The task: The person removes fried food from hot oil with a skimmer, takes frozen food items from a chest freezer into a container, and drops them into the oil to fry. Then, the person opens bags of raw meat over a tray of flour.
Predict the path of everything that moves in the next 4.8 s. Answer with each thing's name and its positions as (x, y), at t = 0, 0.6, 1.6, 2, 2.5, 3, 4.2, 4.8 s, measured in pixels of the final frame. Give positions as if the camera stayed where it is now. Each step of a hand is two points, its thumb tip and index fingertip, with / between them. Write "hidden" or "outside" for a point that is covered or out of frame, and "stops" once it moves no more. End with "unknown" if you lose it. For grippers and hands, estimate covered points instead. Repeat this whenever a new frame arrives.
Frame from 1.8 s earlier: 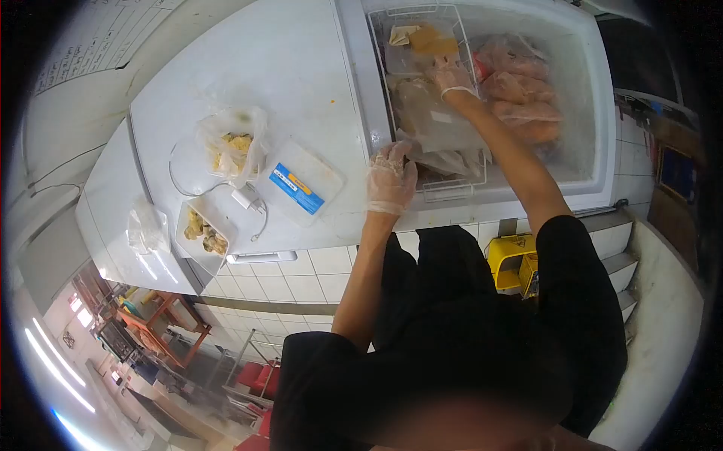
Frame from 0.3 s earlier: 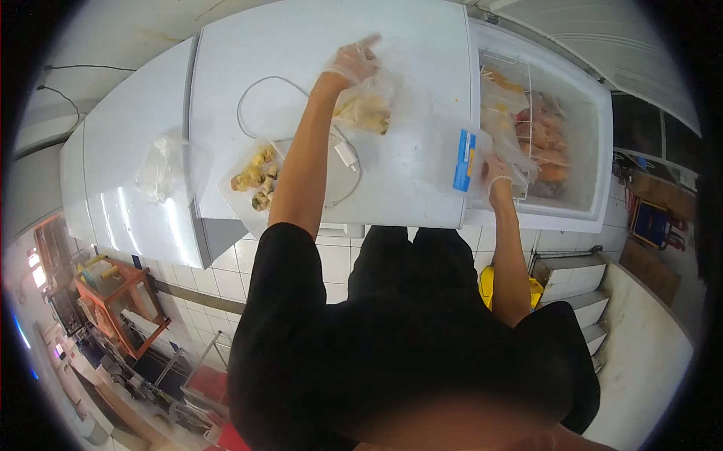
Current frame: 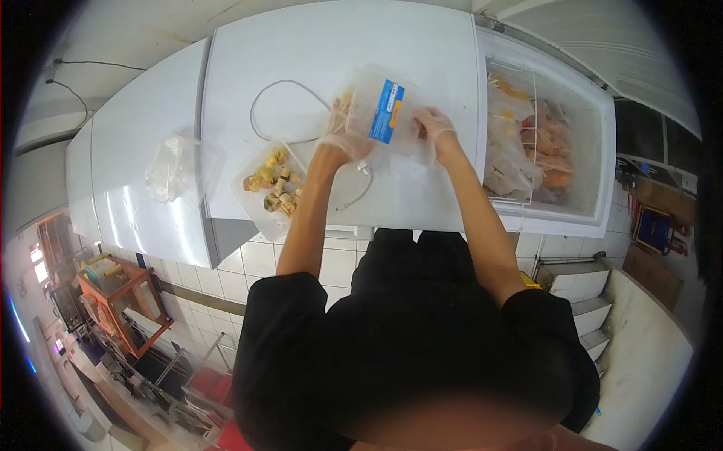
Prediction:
clear plastic food container: (272, 188) (272, 188) (272, 188) (272, 188) (272, 188) (275, 187) (174, 366) (155, 386)
clear container lid with blue label: (386, 110) (391, 97) (525, 86) (528, 89) (558, 130) hidden hidden hidden
tub with plastic bag of yellow frozen food: (359, 113) (386, 103) (515, 90) (517, 93) (557, 138) hidden hidden hidden
white chest freezer lid: (604, 47) (604, 47) (604, 47) (665, 119) (649, 156) (543, 202) hidden hidden
first handful of frozen food pieces: (268, 171) (268, 171) (268, 171) (268, 171) (268, 171) (268, 171) (178, 338) (157, 367)
clump of scored frozen food pieces: hidden hidden hidden hidden hidden hidden (182, 356) (161, 381)
left hand: (370, 124)/(375, 100) (359, 90)/(354, 87) (515, 103)/(504, 86) (530, 105)/(523, 89) (506, 222)/(501, 207) (286, 215)/(287, 213) (183, 381)/(183, 370) (165, 397)/(154, 388)
right hand: (420, 110)/(419, 115) (415, 88)/(429, 79) (576, 96)/(584, 85) unknown

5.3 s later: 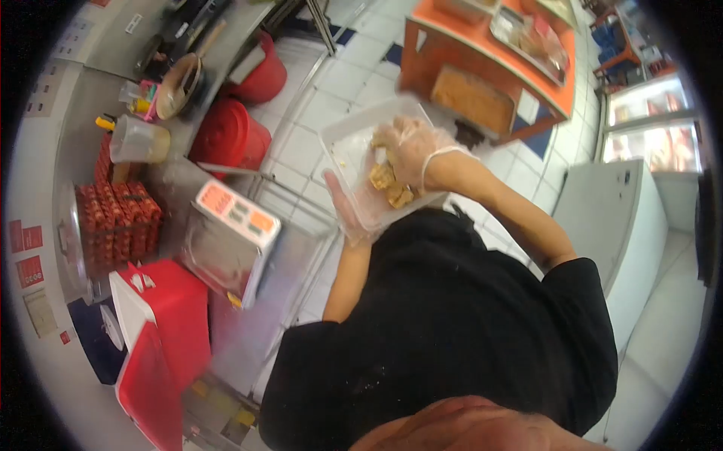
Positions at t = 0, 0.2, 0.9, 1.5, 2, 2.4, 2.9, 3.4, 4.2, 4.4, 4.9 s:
clear plastic food container: (375, 161) (344, 60) outside outside outside outside outside stops
first handful of frozen food pieces: (391, 144) (360, 48) outside outside outside outside outside hidden outside hidden hidden
clump of scored frozen food pieces: (390, 185) (356, 83) outside outside outside outside outside stops
left hand: (329, 173)/(382, 148) (330, 63)/(351, 54) outside outside outside outside outside outside outside stops
right hand: (398, 161)/(392, 138) (362, 50)/(347, 35) outside outside outside outside outside unknown

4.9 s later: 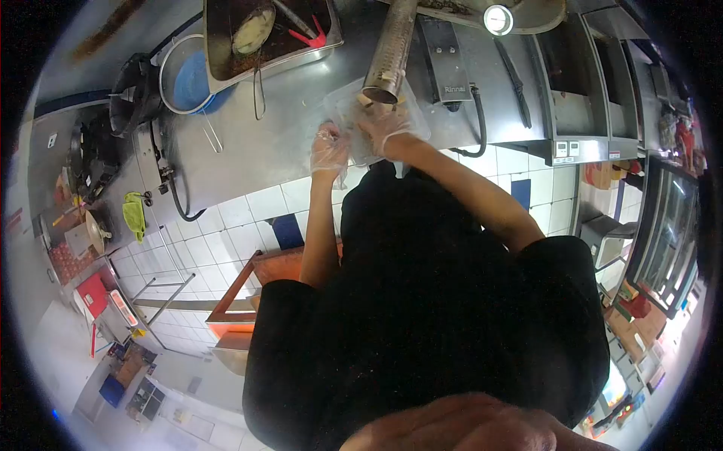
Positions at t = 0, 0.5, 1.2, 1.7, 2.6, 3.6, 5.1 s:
clump of scored frozen food pieces: (373, 122) (389, 105) (378, 115) (370, 110) (429, 130) hidden hidden
handful of small frozen food cubes: (386, 112) (386, 112) (386, 112) (386, 112) (386, 112) (386, 112) (475, 126)
left hand: (346, 133)/(336, 134) (348, 135)/(336, 133) (366, 101)/(368, 105) (370, 103)/(369, 111) (429, 146)/(431, 111) (325, 135)/(322, 130) (365, 117)/(356, 105)
right hand: (375, 135)/(365, 117) (375, 104)/(371, 90) (381, 108)/(381, 110) (376, 108)/(381, 102) (445, 134)/(436, 122) outside (464, 144)/(446, 121)

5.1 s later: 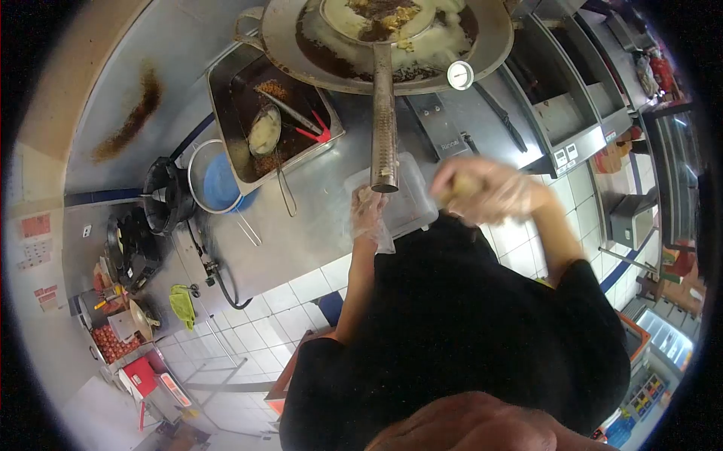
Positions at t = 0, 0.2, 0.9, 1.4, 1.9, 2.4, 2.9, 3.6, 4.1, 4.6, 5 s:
clear plastic food container: (394, 197) (394, 197) (394, 197) (394, 197) (394, 197) (394, 197) (401, 201) (596, 267) (649, 202) (661, 185) (665, 201)
handful of small frozen food cubes: (461, 186) (446, 44) hidden hidden hidden hidden hidden hidden hidden hidden hidden
handful of small frozen food cubes: (365, 198) (369, 197) (283, 227) outside hidden hidden hidden hidden hidden hidden hidden
long-handled metal skimmer: (381, 34) (381, 34) (381, 34) (381, 34) (390, 40) (389, 32) (369, 22) (369, 22) (369, 22) hidden hidden
left hand: (380, 194)/(369, 185) (378, 193)/(371, 187) (260, 221)/(287, 198) (335, 89)/(326, 94) (409, 124)/(426, 124) (383, 123)/(430, 128) (358, 223)/(349, 213) (607, 240)/(597, 258) (651, 195)/(648, 192) (658, 178)/(657, 181) (665, 158)/(662, 161)
right hand: (451, 208)/(435, 193) (435, 74)/(422, 55) (300, 30)/(274, 16) (347, 1)/outside outside (570, 180)/(563, 181) (439, 212)/(438, 196) (583, 291)/(586, 277) (641, 222)/(639, 211) (659, 200)/(657, 193) (658, 207)/(655, 205)

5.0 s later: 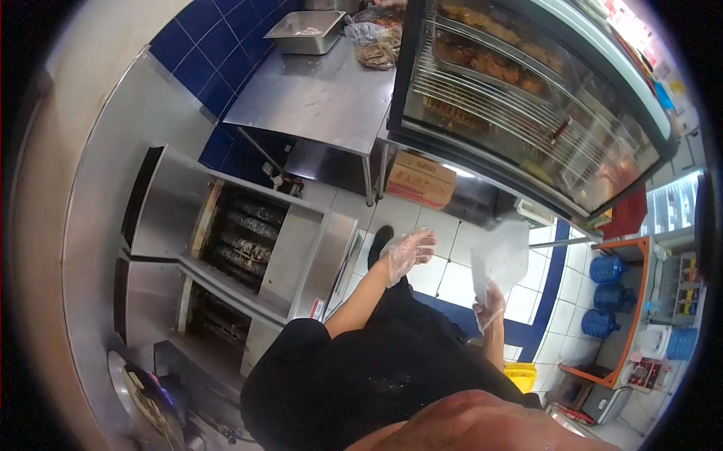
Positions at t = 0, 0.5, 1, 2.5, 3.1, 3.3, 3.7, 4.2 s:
clear plastic food container: (499, 262) (524, 281) (525, 299) (600, 399) outside outside outside outside
left hand: (427, 233)/(432, 236) (418, 149)/(420, 158) (455, 174)/(454, 179) (618, 319)/(617, 318) (590, 392)/(590, 389) (574, 429)/(573, 426) outside outside
right hand: (490, 283)/(484, 281) (514, 297)/(505, 297) (513, 315)/(504, 314) (593, 400)/(593, 397) outside outside outside outside

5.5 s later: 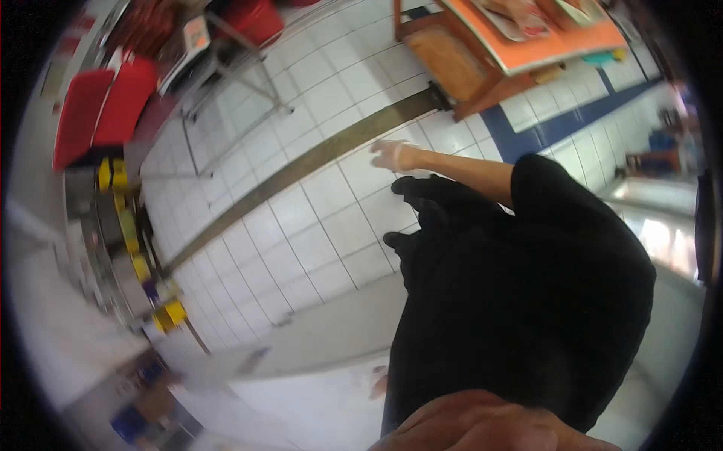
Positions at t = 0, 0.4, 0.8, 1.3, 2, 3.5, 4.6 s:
clear plastic bag of raw meat: outside outside outside outside (490, 8) (606, 2) hidden
left hand: (354, 367)/(356, 365) (378, 176)/(366, 174) (557, 76)/(537, 63) (539, 17)/(529, 11) outside unknown
right hand: (376, 163)/(377, 151) (553, 177)/(547, 177) (600, 183)/(593, 183) (627, 150)/(620, 149) (538, 19)/(525, 9) unknown

